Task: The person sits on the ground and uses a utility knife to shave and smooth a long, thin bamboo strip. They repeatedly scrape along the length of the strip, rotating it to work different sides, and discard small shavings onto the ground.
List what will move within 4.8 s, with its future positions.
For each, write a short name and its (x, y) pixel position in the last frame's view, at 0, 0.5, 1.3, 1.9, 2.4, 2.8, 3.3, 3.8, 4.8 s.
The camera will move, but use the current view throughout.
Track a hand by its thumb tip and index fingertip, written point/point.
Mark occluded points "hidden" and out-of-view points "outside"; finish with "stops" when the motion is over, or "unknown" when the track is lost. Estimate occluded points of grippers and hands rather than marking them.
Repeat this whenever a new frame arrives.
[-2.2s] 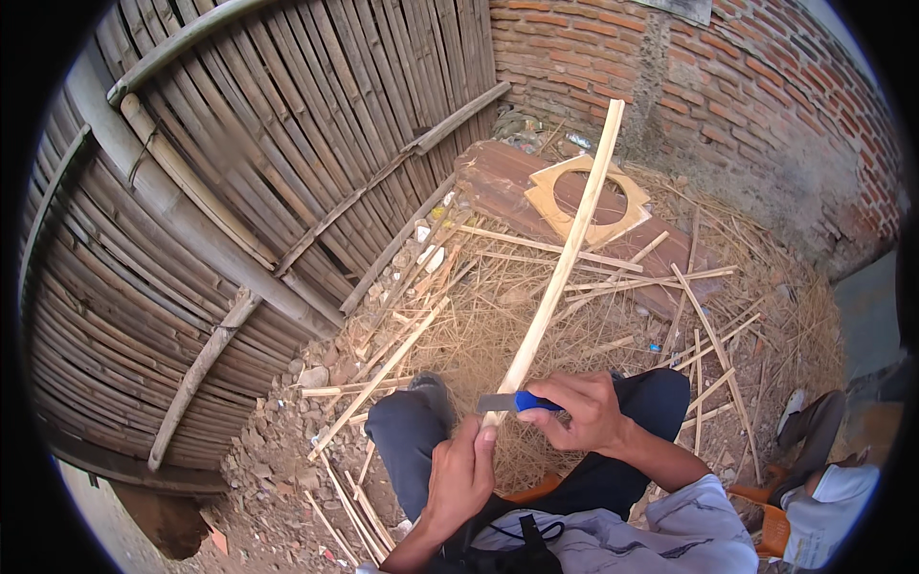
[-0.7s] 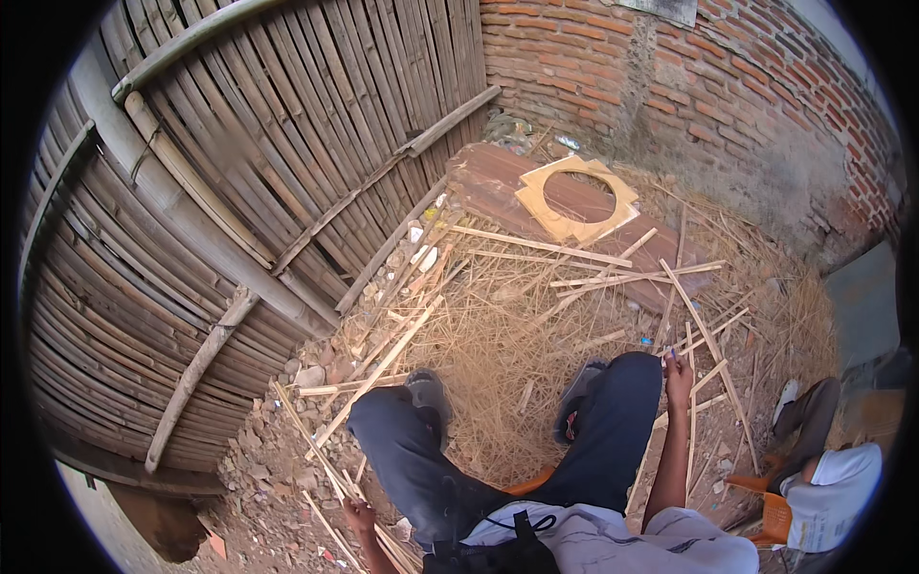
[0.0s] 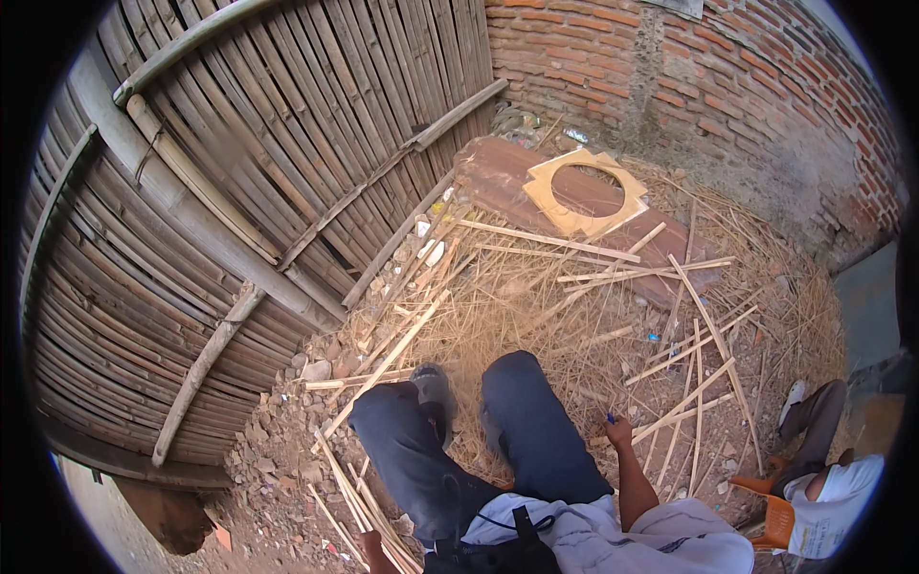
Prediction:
blue utility knife: (612, 420) (609, 429) (605, 441) (616, 402) (540, 314) (472, 314) (492, 322) (610, 292) (654, 295)
long thin bamboo strip: (666, 422) (666, 422) (677, 409) (662, 387) (602, 268) (454, 139) (388, 153) (318, 199) (457, 269)
left hand: (371, 520)/(367, 519) (389, 490)/(386, 488) (396, 473)/(394, 471) (395, 465)/(393, 464) (339, 363)/(336, 357) (348, 275)/(328, 254) (419, 214)/(420, 207) (346, 208)/(348, 206) (414, 328)/(399, 304)
right hand: (604, 422)/(612, 421) (617, 447)/(620, 453) (610, 419)/(607, 424) (622, 379)/(620, 384) (511, 304)/(514, 308) (459, 327)/(470, 315) (483, 336)/(484, 313) (593, 294)/(597, 285) (643, 273)/(638, 278)

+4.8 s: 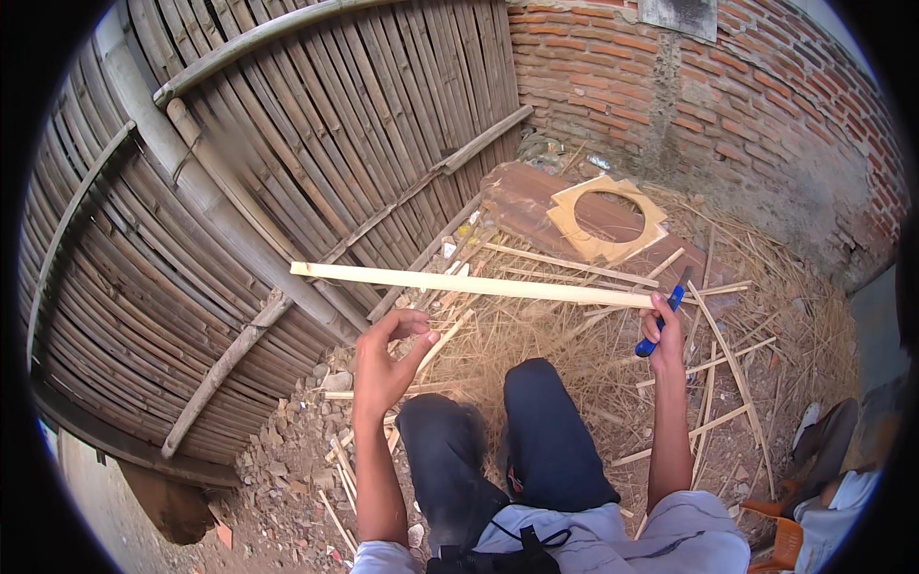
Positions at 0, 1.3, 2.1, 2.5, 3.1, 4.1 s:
blue utility knife: (665, 314) (647, 318) (613, 367) (625, 359) (604, 380) (696, 327)
long thin bamboo strip: (477, 286) (462, 274) (580, 254) (616, 234) (577, 278) (495, 330)
left hand: (434, 341)/(421, 318) (398, 397)/(379, 378) (480, 399)/(467, 376) (477, 399)/(464, 379) (480, 399)/(464, 376) (362, 340)/(351, 292)
right hand: (654, 293)/(649, 299) (632, 309)/(624, 310) (600, 363)/(595, 361) (613, 350)/(606, 355) (591, 372)/(585, 372) (685, 336)/(674, 344)

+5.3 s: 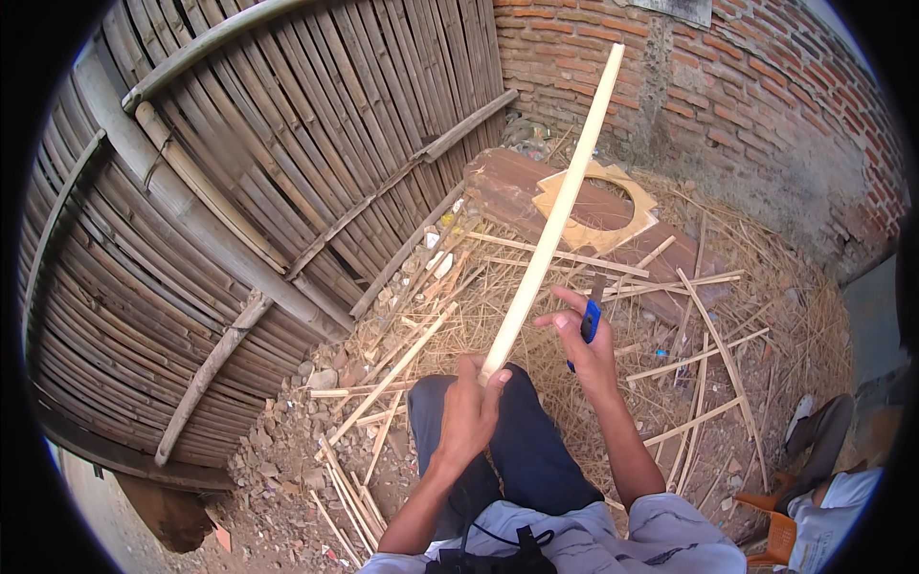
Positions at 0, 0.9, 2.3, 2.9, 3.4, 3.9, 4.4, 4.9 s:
blue utility knife: (590, 320) (562, 336) (659, 337) (537, 380) (524, 389) (597, 332) (562, 354) (608, 290)
long thin bamboo strip: (561, 212) (526, 180) (437, 174) (575, 195) (589, 204) (611, 231) (605, 253) (568, 296)
left hand: (503, 371)/(485, 368) (491, 353)/(503, 346) (437, 342)/(451, 338) (541, 407)/(504, 372) (526, 397)/(510, 393) (526, 411)/(514, 411) (495, 412)/(488, 428) (457, 445)/(448, 467)
right hand: (557, 317)/(557, 293) (517, 349)/(518, 331) (640, 337)/(659, 319) (530, 398)/(538, 364) (522, 403)/(528, 375) (579, 339)/(596, 319) (551, 366)/(566, 344) (598, 294)/(606, 282)

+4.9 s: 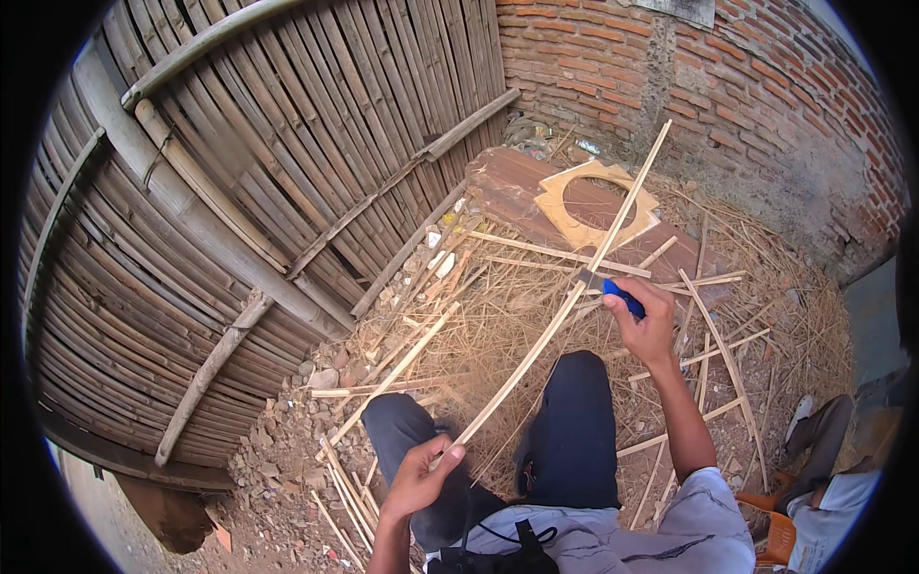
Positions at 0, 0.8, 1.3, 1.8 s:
blue utility knife: (613, 291) (535, 360) (504, 393) (529, 379)
long thin bamboo strip: (573, 297) (505, 239) (544, 229) (576, 252)
left hand: (461, 447)/(452, 468) (485, 416)/(466, 404) (505, 405)/(498, 398) (507, 404)/(503, 402)
right hand: (604, 296)/(611, 284) (523, 370)/(533, 351) (505, 404)/(508, 382) (529, 383)/(538, 366)

